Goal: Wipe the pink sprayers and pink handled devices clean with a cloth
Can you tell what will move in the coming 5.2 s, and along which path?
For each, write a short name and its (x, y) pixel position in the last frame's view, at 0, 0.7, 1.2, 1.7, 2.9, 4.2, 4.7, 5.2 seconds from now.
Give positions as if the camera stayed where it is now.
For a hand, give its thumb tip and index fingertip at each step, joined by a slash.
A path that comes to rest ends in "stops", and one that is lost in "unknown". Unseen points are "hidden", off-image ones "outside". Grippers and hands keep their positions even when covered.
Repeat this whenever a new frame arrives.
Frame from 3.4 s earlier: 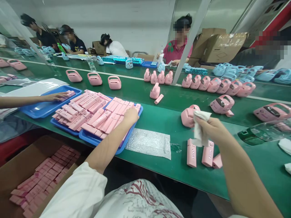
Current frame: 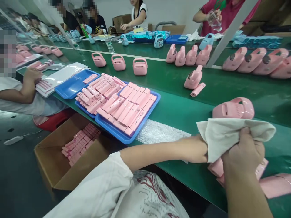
white cloth: (227, 134) (218, 131) (228, 128) (193, 125) (215, 127) (217, 129) (184, 139) (218, 133)
pink stick-shaped sprayer: (131, 115) (129, 110) (191, 130) (180, 131) (185, 128) (185, 125) (187, 125) hidden
right hand: (243, 126)/(241, 127) (231, 124)/(230, 124) (235, 125)/(225, 123) (187, 137)/(186, 122) (217, 129)/(206, 121) (231, 128)/(214, 123) (183, 146)/(173, 135) (223, 131)/(212, 135)

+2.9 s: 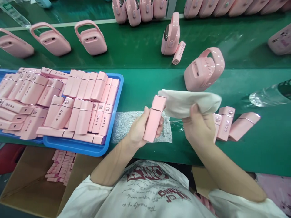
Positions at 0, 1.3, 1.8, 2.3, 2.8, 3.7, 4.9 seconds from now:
white cloth: (189, 102) (191, 103) (158, 133) (192, 107) (191, 103) (190, 104) (152, 130)
pink stick-shaped sprayer: (155, 119) (154, 114) (158, 109) hidden hidden (193, 128) (193, 128)
pink handled device: (92, 39) (92, 39) (92, 39) (92, 39) (111, 58) (139, 85) (140, 122)
left hand: (150, 103)/(166, 108) (148, 101)/(161, 113) (160, 111)/(163, 113) (187, 129)/(191, 127) unknown
right hand: (191, 104)/(177, 97) (205, 99)/(186, 95) (159, 143)/(144, 132) (197, 104)/(186, 110) (212, 88)/(197, 85) (208, 89)/(198, 87) (147, 140)/(139, 129)

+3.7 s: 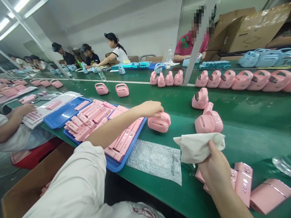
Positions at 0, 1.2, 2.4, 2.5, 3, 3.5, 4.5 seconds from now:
white cloth: (198, 147) (164, 156) (177, 151) (176, 151) (175, 150) (174, 148) (170, 161)
pink handled device: (159, 122) (149, 153) (143, 159) (142, 159) (146, 158) (152, 154) (166, 175)
left hand: (159, 117)/(158, 117) (150, 149)/(154, 138) (138, 143)/(153, 140) (138, 140)/(153, 139) (136, 135)/(158, 138) (155, 153)/(158, 140) (166, 185)/(168, 152)
right hand: (209, 137)/(205, 135) (159, 166)/(155, 151) (173, 152)/(164, 148) (173, 153)/(163, 146) (172, 156)/(159, 148) (175, 149)/(161, 144) (171, 158)/(164, 149)

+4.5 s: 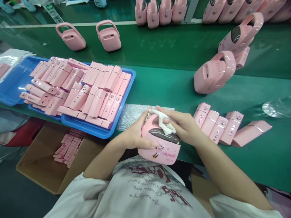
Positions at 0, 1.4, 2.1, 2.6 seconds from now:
white cloth: (163, 121) (171, 115) (186, 102) (183, 107)
pink handled device: (159, 140) (149, 101) (164, 89) hidden
left hand: (158, 145)/(159, 112) (140, 97)/(153, 97) (158, 87)/(172, 85) unknown
right hand: (163, 118)/(155, 109) (177, 112)/(170, 100) (181, 113)/(191, 95) (184, 118)/(187, 102)

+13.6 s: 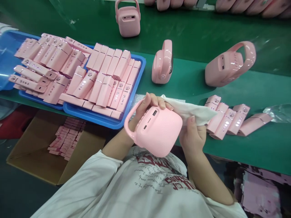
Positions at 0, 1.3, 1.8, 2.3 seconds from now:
white cloth: (190, 111) (198, 117) (195, 114) (187, 111)
pink stick-shaped sprayer: (211, 106) (211, 106) (213, 99) (195, 92)
pink handled device: (156, 129) (153, 116) (163, 52) (169, 13)
left hand: (148, 88)/(154, 105) (157, 108)/(150, 106) unknown
right hand: (185, 122)/(179, 112) (198, 120)/(198, 109) (202, 114)/(196, 106) (202, 106)/(185, 99)

